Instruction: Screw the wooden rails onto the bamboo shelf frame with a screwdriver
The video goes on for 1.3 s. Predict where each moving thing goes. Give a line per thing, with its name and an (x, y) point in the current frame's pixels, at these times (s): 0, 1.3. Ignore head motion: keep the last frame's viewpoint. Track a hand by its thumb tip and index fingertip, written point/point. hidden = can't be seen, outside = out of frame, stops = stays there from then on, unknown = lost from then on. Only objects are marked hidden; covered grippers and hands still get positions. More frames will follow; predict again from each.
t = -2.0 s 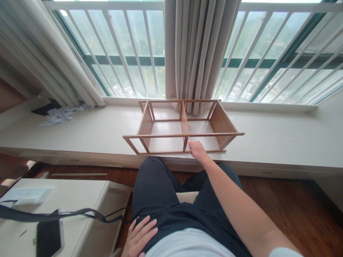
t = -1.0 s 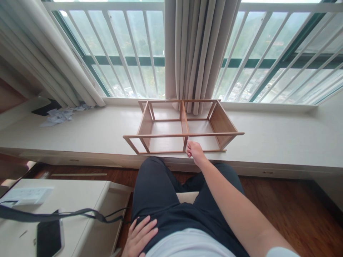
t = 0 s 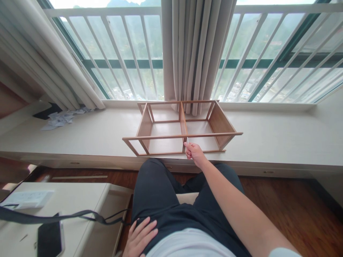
right hand: (184, 142)/(189, 149) (223, 167)/(225, 171)

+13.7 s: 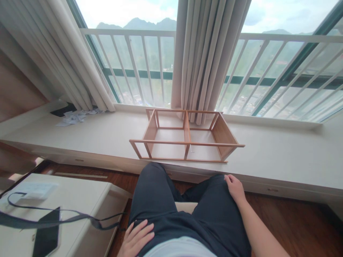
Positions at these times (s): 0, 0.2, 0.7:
right hand: (225, 176)/(225, 182) (225, 176)/(225, 182) (212, 172)/(212, 178)

